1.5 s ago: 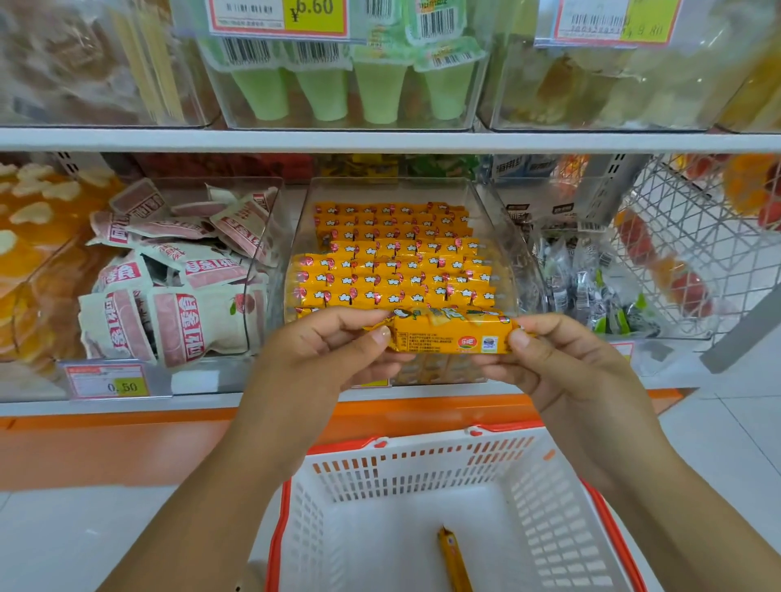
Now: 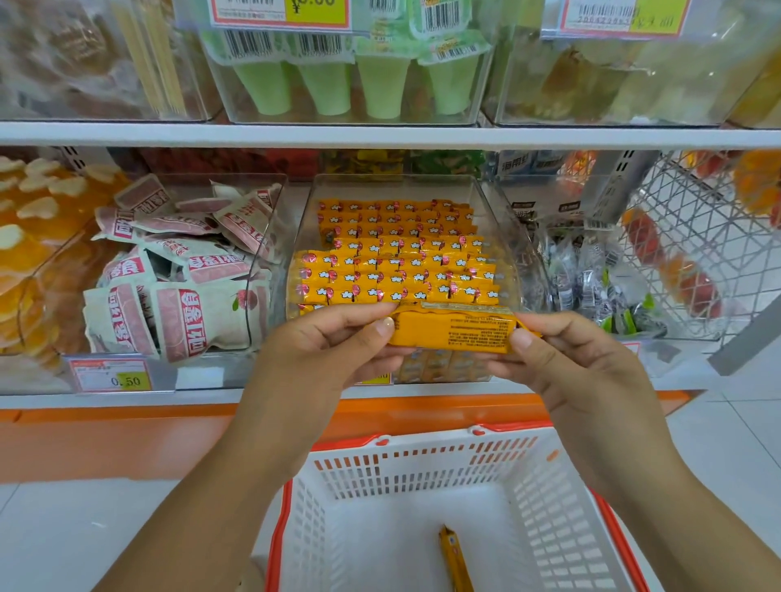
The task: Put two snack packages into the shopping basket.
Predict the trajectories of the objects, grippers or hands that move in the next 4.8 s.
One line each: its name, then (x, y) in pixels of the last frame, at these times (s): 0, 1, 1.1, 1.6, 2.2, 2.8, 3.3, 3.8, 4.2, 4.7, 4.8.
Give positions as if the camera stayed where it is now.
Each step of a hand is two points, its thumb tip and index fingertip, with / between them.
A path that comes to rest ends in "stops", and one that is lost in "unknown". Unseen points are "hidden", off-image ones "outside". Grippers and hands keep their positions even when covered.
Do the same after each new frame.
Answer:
orange wrapped snack bar: (453, 330) (386, 258) (367, 222) hidden hidden hidden hidden hidden hidden hidden hidden
orange wrapped snack bar: hidden hidden hidden hidden (341, 224) (404, 303) (439, 343) (444, 332) (448, 327) stops
left hand: (384, 331)/(394, 304) (319, 277)/(314, 250) (295, 269)/(279, 236) (303, 269)/(290, 242) (305, 274)/(290, 244) (386, 321)/(376, 280) (377, 345)/(392, 315) (375, 343)/(397, 311) (380, 307)/(371, 294) (389, 333)/(390, 297) (384, 326)/(390, 298)
right hand: (523, 344)/(510, 324) (418, 252)/(429, 235) (378, 219)/(393, 207) (325, 240)/(322, 244) (340, 207)/(342, 208) (475, 310)/(485, 310) (503, 351)/(494, 332) (516, 356)/(493, 322) (519, 334)/(527, 316) (514, 354)/(496, 319) (511, 346)/(499, 314)

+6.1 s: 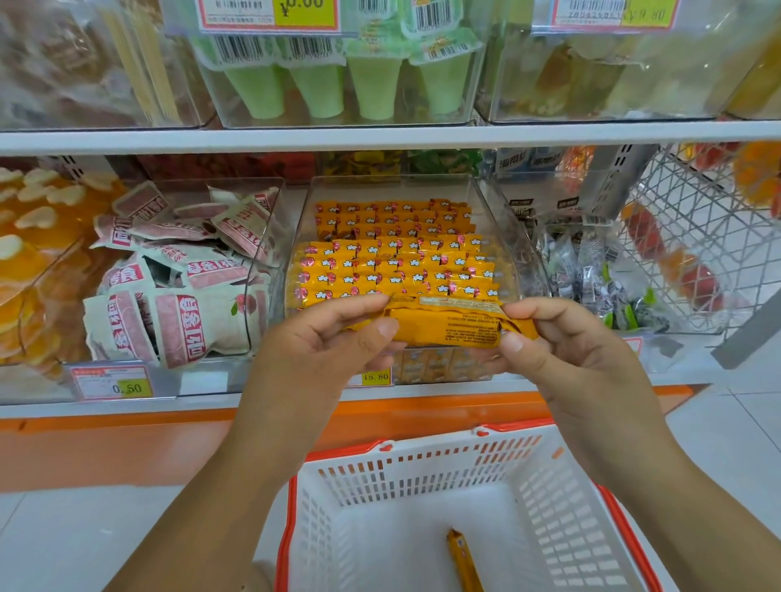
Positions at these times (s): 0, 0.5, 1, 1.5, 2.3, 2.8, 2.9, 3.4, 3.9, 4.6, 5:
orange wrapped snack bar: (447, 323) (442, 321) (449, 336) (361, 210) hidden hidden hidden hidden hidden hidden hidden
orange wrapped snack bar: hidden hidden hidden hidden hidden (350, 224) (344, 220) (409, 323) (431, 343) (447, 330) (451, 327)
left hand: (389, 329)/(393, 295) (374, 325)/(388, 304) (402, 341)/(402, 315) (297, 273)/(280, 242) (296, 272)/(290, 251) (304, 284)/(292, 250) (300, 284)/(291, 249) (376, 335)/(378, 305) (389, 345)/(379, 320) (376, 323)/(401, 327) (381, 314)/(385, 311)
right hand: (513, 341)/(505, 314) (512, 345)/(494, 312) (505, 336)/(489, 321) (373, 206)/(384, 197) (343, 212)/(332, 210) (352, 213)/(355, 213) (352, 207)/(354, 203) (467, 344)/(488, 336) (483, 350)/(487, 333) (516, 330)/(507, 334) (528, 339)/(529, 328)

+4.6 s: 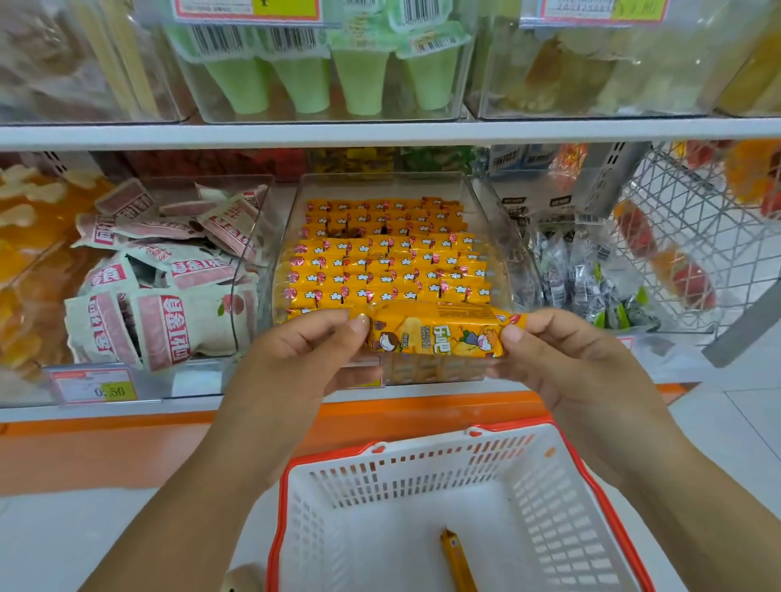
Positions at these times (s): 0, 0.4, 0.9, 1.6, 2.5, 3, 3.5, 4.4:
orange wrapped snack bar: (436, 331) (440, 328) (437, 330) (439, 323) (436, 326) (433, 325) (436, 328) (346, 217)
left hand: (362, 323)/(389, 327) (369, 315)/(372, 311) (366, 337)/(379, 310) (359, 340)/(377, 316) (372, 320)/(380, 301) (364, 328)/(382, 309) (377, 334)/(373, 332) (295, 284)/(293, 255)
right hand: (504, 331)/(497, 334) (518, 340)/(518, 328) (511, 350)/(491, 317) (515, 350)/(482, 302) (506, 335)/(490, 311) (510, 346)/(482, 309) (498, 330)/(495, 341) (335, 224)/(342, 204)

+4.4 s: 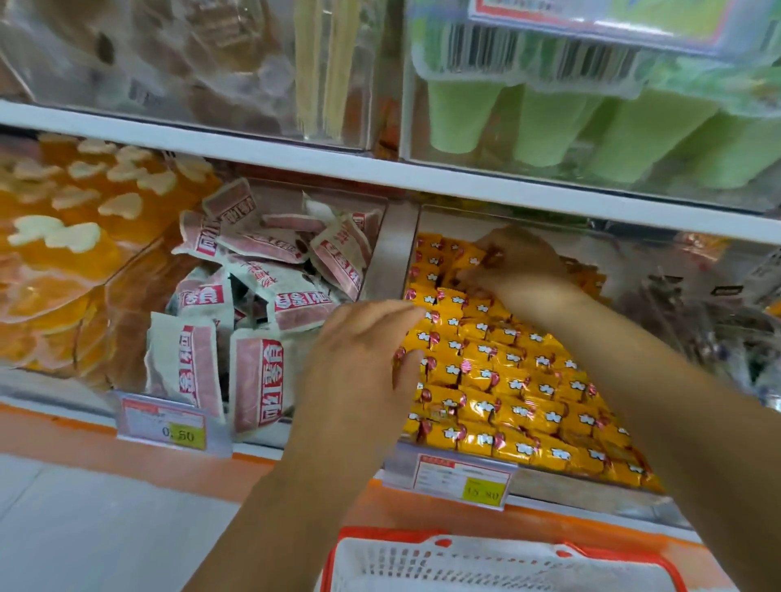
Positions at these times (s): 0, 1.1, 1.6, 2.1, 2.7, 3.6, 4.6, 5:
orange wrapped snack bar: hidden (556, 359) outside (685, 546) (669, 561) (671, 539) (692, 553) (674, 532)
left hand: (415, 351)/(417, 312) (517, 389)/(503, 330) (583, 556)/(606, 504) (574, 534)/(589, 463) (530, 481)/(591, 541) (563, 525)/(571, 472) (561, 488)/(593, 478) (553, 499)/(579, 468)
right hand: (455, 271)/(465, 248) (631, 354)/(635, 359) outside outside/(758, 550) outside outside/(742, 541) outside outside/(752, 518)

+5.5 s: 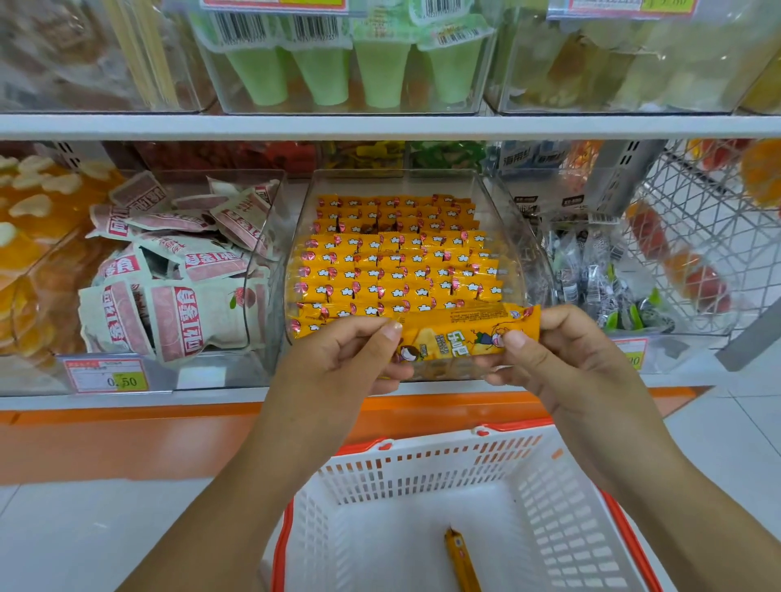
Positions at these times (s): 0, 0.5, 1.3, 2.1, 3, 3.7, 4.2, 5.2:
orange wrapped snack bar: (461, 333) (425, 221) hidden hidden hidden hidden hidden hidden
orange wrapped snack bar: hidden hidden hidden (428, 281) (466, 322) (466, 323) (461, 320) (457, 326)
left hand: (392, 327)/(407, 326) (394, 289)/(377, 247) (389, 293)/(376, 274) (394, 300)/(399, 271) (399, 321)/(416, 300) (399, 311)/(400, 318) (408, 332)/(411, 302) (394, 322)/(383, 336)
right hand: (519, 335)/(511, 331) (447, 218)/(452, 205) (392, 194)/(383, 193) (489, 280)/(492, 282) (528, 328)/(505, 316) (536, 324)/(524, 316) (523, 337)/(511, 313) (523, 329)/(524, 336)

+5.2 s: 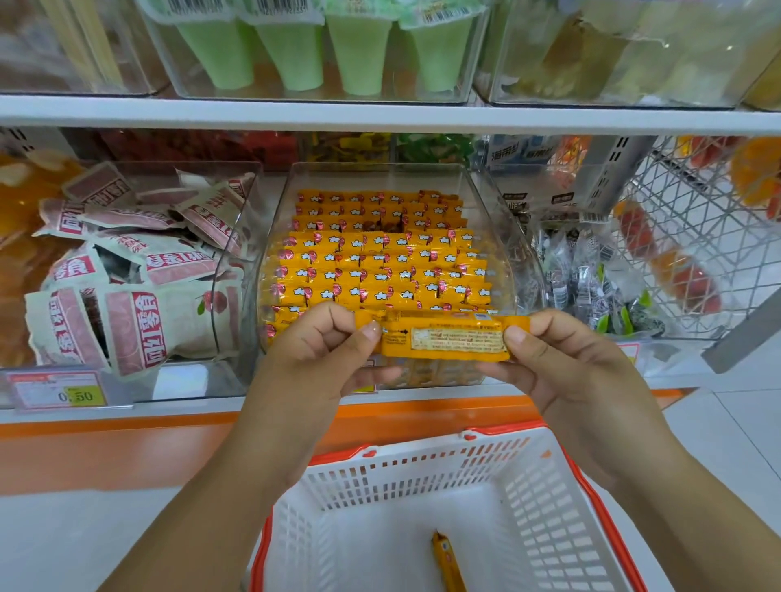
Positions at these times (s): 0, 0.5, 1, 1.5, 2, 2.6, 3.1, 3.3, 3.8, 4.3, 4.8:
orange wrapped snack bar: (443, 337) (443, 332) (438, 317) (441, 330) (412, 213) hidden hidden hidden hidden hidden hidden
orange wrapped snack bar: hidden hidden hidden hidden hidden hidden hidden (401, 218) (440, 359) (432, 360) (439, 337)
left hand: (375, 332)/(363, 347) (382, 343)/(383, 310) (370, 346)/(379, 296) (375, 319)/(375, 349) (370, 269)/(358, 226) (374, 286)/(368, 273) (372, 288)/(371, 270) (366, 294)/(363, 264) (395, 355)/(414, 346) (373, 364)/(382, 331) (361, 362)/(382, 314)
right hand: (515, 342)/(516, 348) (503, 348)/(496, 324) (507, 357)/(484, 312) (499, 321)/(491, 328) (432, 210)/(444, 199) (367, 226)/(372, 231) (406, 224)/(412, 221) (409, 200)/(409, 207) (507, 346)/(497, 355) (500, 367)/(490, 343) (506, 365)/(478, 321)

